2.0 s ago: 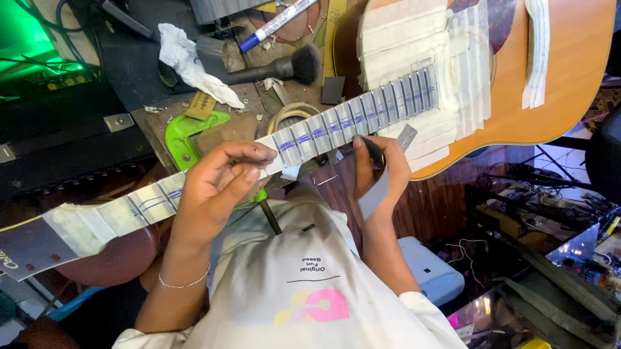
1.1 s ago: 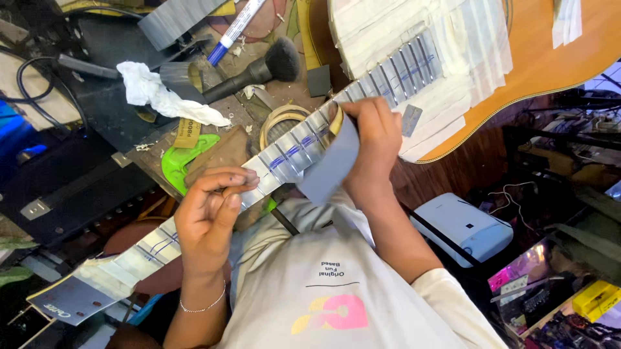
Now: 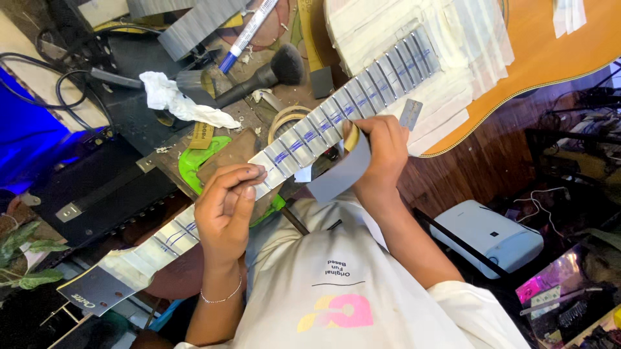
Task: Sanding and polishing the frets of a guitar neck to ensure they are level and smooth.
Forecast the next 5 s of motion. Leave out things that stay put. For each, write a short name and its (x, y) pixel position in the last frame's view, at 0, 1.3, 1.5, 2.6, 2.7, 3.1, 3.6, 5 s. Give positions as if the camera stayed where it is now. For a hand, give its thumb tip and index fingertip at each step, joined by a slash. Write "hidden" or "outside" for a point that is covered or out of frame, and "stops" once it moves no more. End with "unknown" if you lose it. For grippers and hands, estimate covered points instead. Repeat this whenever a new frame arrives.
gray sandpaper strip with yellow backing: (346, 167) (329, 146) (346, 170) (334, 157) (307, 118) (304, 111) (337, 170) (444, 224)
left hand: (248, 185)/(254, 174) (263, 193)/(268, 181) (260, 191)/(267, 178) (270, 199)/(273, 186) (271, 200)/(276, 186) (272, 198)/(276, 183) (270, 196)/(276, 182) (397, 236)/(382, 218)
right hand: (344, 118)/(349, 122) (352, 124)/(354, 121) (352, 131)/(356, 125) (349, 129)/(352, 121) (347, 118)/(347, 108) (342, 115)/(346, 103) (363, 162)/(362, 148) (393, 238)/(389, 220)

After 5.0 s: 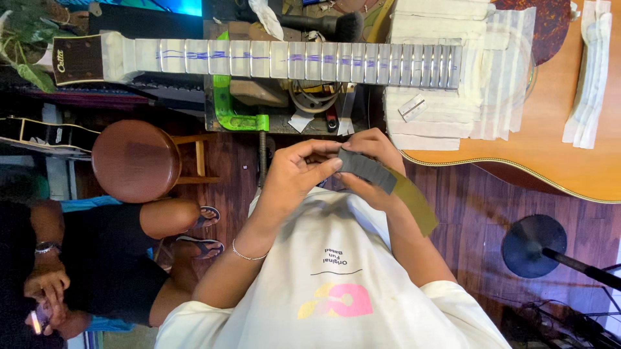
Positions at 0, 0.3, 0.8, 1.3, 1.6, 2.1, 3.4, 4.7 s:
gray sandpaper strip with yellow backing: (386, 181) (380, 187) (380, 191) (377, 158) (377, 169) (384, 154) (390, 154) (408, 154)
left hand: (342, 161)/(340, 143) (346, 167)/(341, 150) (349, 171)/(345, 155) (325, 154)/(326, 138) (324, 155)/(325, 144) (321, 158)/(327, 149) (344, 171)/(346, 154) (356, 169)/(355, 153)
right hand: (337, 169)/(345, 143) (341, 173)/(348, 152) (341, 173)/(347, 158) (328, 161)/(334, 146) (334, 155)/(334, 156) (341, 144)/(340, 163) (348, 161)/(351, 166) (362, 154)/(370, 166)

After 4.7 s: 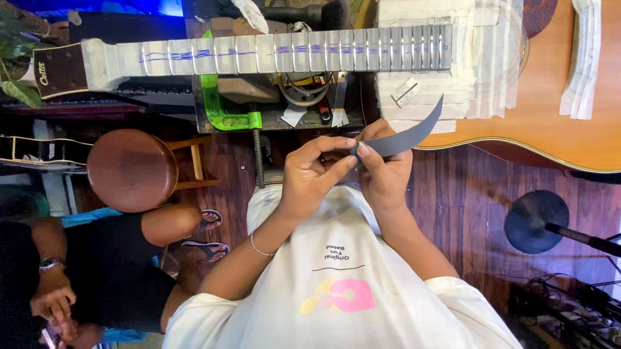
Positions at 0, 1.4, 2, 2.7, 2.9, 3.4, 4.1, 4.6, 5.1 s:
gray sandpaper strip with yellow backing: (405, 139) (369, 111) (378, 77) (359, 12) (370, 73) (375, 66) (373, 56) (377, 75) (372, 43)
left hand: (353, 159)/(351, 142) (311, 112)/(308, 80) (244, 20)/outside (247, 19)/(250, 0) (255, 12)/outside (261, 27)/(262, 10) stops
right hand: (358, 143)/(367, 155) (314, 101)/(319, 98) (335, 54)/(341, 56) (334, 23)/(338, 17) (335, 52)/(342, 52) (333, 54)/(342, 54) (332, 44)/(343, 53) (332, 59)/(342, 58) (333, 43)/(346, 46)

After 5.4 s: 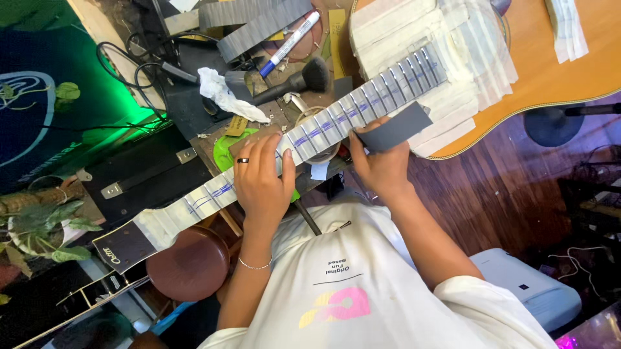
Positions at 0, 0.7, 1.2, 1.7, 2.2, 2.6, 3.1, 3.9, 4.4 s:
gray sandpaper strip with yellow backing: (395, 129) (355, 67) (379, 107) (396, 128) (394, 130) (393, 121) (376, 99) (389, 142) (373, 125)
left hand: (287, 149)/(279, 136) (288, 151)/(281, 139) (288, 149)/(280, 136) (285, 149)/(278, 136) (286, 151)/(280, 135) (286, 150)/(279, 136) (288, 153)/(282, 139) (283, 150)/(277, 134) (273, 149)/(275, 134)
right hand: (347, 132)/(359, 129) (337, 111)/(348, 106) (343, 122)/(358, 122) (347, 131)/(359, 129) (347, 130)/(359, 124) (346, 130)/(356, 132) (339, 120)/(352, 117) (349, 132)/(357, 134) (346, 129)/(358, 131)

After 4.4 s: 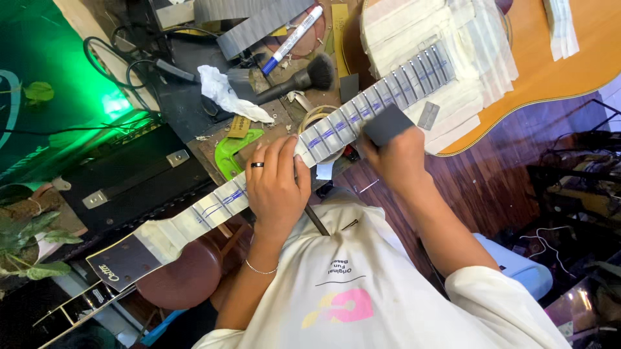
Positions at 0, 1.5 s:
gray sandpaper strip with yellow backing: (388, 126) (401, 132)

